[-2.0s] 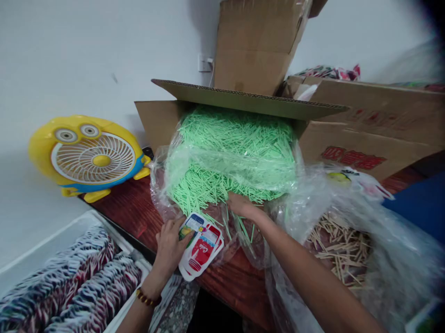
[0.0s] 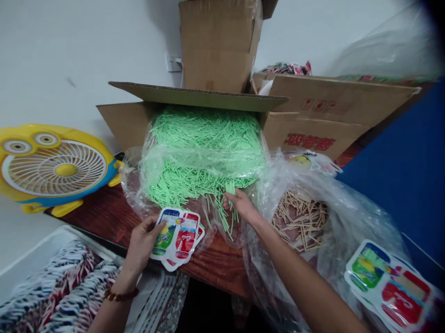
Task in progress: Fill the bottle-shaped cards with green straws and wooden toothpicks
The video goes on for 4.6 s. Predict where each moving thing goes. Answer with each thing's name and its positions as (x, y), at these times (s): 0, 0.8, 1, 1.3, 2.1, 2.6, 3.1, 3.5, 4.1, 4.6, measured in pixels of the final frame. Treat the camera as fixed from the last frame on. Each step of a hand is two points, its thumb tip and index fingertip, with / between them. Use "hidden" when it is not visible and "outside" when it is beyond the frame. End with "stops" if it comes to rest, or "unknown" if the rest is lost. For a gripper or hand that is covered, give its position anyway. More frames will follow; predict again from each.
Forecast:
bottle-shaped green and red card pouch: (175, 235) (173, 241) (190, 264) (230, 282) (279, 308) (280, 301) (291, 292) (299, 281) (297, 272) (293, 256)
small bunch of green straws: (229, 191) (230, 205) (235, 205) (259, 215) (304, 241) (304, 247) (296, 244) (292, 252) (289, 250) (282, 240)
left hand: (169, 222)/(166, 221) (162, 225)/(160, 220) (182, 238)/(180, 234) (224, 246)/(220, 251) (269, 262)/(256, 275) (270, 258)/(264, 269) (274, 255)/(271, 258) (284, 249)/(281, 252) (285, 243)/(281, 247) (290, 254)/(286, 244)
right hand: (226, 194)/(226, 198) (227, 207)/(224, 207) (232, 202)/(230, 203) (263, 206)/(263, 204) (313, 234)/(307, 231) (310, 241)/(309, 238) (297, 247)/(293, 235) (307, 246)/(288, 225) (310, 245)/(294, 236) (302, 242)/(292, 237)

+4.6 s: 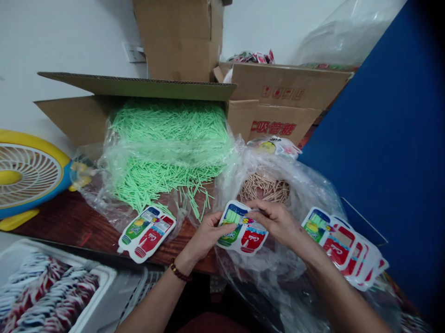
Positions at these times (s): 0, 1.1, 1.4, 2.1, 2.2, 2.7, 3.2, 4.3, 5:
bottle-shaped green and red card pouch: (242, 228) (243, 234) (240, 233) (236, 243) (234, 244) (231, 246) (225, 247) (219, 242) (217, 242)
small bunch of green straws: (234, 216) (232, 220) (230, 220) (226, 228) (225, 229) (223, 234) (216, 234) (210, 229) (208, 228)
left hand: (238, 227)/(239, 219) (235, 230)/(236, 231) (231, 226)/(232, 230) (241, 236)/(235, 226) (242, 237)/(237, 230) (235, 240)/(232, 244) (231, 239)/(225, 245) (224, 233)/(222, 238) (223, 233)/(222, 236)
right hand: (248, 215)/(242, 213) (245, 216)/(247, 221) (244, 218)/(248, 223) (243, 224)/(244, 228) (243, 226)/(244, 229) (238, 229)/(244, 238) (271, 198)/(268, 200) (270, 204)/(263, 203) (243, 210)/(244, 205)

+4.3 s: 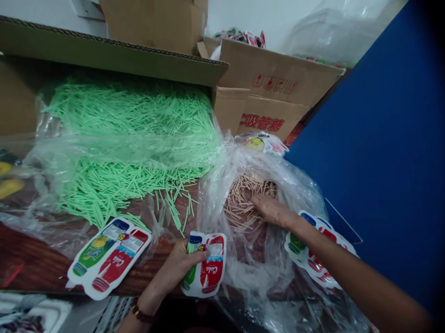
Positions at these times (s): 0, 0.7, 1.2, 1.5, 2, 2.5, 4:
small bunch of wooden toothpicks: hidden (238, 199) (237, 203) (249, 210) (249, 214) (252, 203) (241, 217)
right hand: (259, 209)/(251, 207) (230, 216)/(232, 209) (234, 210)/(232, 209) (243, 206)/(244, 207) (239, 211)/(240, 207) (245, 202)/(245, 200) (241, 212)/(239, 211)

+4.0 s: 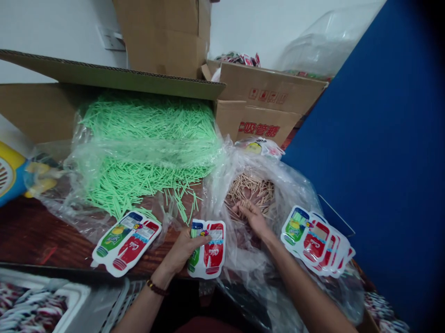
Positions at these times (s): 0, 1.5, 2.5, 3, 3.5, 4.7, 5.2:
bottle-shaped green and red card pouch: (207, 248) (226, 267) (227, 270) (226, 272) (224, 271) (219, 256) (213, 252)
small bunch of green straws: (196, 233) (210, 259) (210, 264) (209, 264) (209, 258) (206, 242) (198, 239)
small bunch of wooden toothpicks: (241, 209) (252, 228) (253, 233) (250, 226) (258, 222) (231, 241) (223, 239)
left hand: (213, 238)/(210, 240) (231, 261)/(220, 269) (231, 266)/(221, 274) (229, 267)/(222, 273) (229, 264)/(223, 267) (227, 247)/(226, 246) (219, 244)/(218, 244)
right hand: (241, 204)/(239, 205) (248, 229)/(240, 233) (248, 234)/(239, 239) (247, 227)/(238, 231) (259, 215)/(255, 215) (230, 222)/(223, 224) (227, 220)/(224, 222)

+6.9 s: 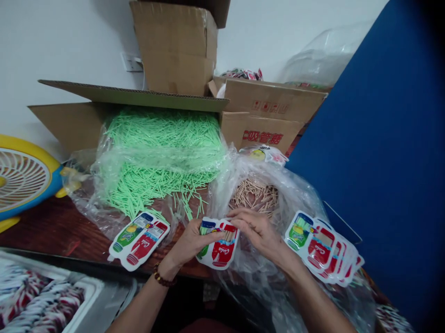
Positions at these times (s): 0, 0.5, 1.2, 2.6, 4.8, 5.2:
bottle-shaped green and red card pouch: (217, 243) (222, 239) (229, 230) (261, 233) (322, 260) (326, 260)
small bunch of green straws: (206, 230) (208, 227) (216, 221) (248, 223) hidden hidden
small bunch of wooden toothpicks: (229, 236) (233, 230) (241, 223) (275, 231) hidden hidden
stack of filled bottle-shaped cards: (323, 248) (323, 248) (323, 248) (323, 248) (333, 248) (333, 260)
left hand: (225, 237)/(223, 239) (229, 233)/(228, 232) (227, 224)/(224, 218) (256, 228)/(254, 220) (318, 255)/(303, 213) (336, 273)/(322, 226)
right hand: (235, 223)/(229, 230) (243, 224)/(238, 214) (237, 232)/(236, 221) (276, 237)/(273, 231) (344, 263)/(361, 248) (335, 279)/(341, 262)

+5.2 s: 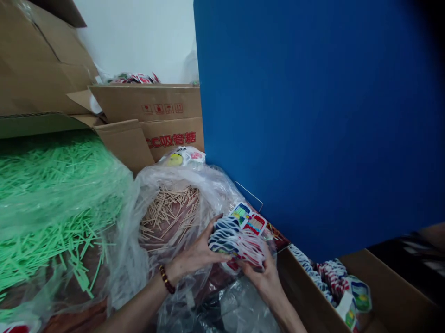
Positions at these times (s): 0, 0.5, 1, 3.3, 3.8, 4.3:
bottle-shaped green and red card pouch: (234, 245) (239, 243) (239, 241) (248, 249) (247, 247) (246, 245)
stack of filled bottle-shaped cards: (238, 241) (245, 228) (249, 226) (248, 230) (249, 222) (247, 225)
left hand: (231, 260)/(223, 215) (248, 228)/(247, 217) (248, 228)/(245, 216) (246, 260)/(227, 203) (245, 253)/(233, 209) (247, 251)/(226, 202)
right hand: (241, 261)/(248, 237) (249, 235)/(253, 223) unknown

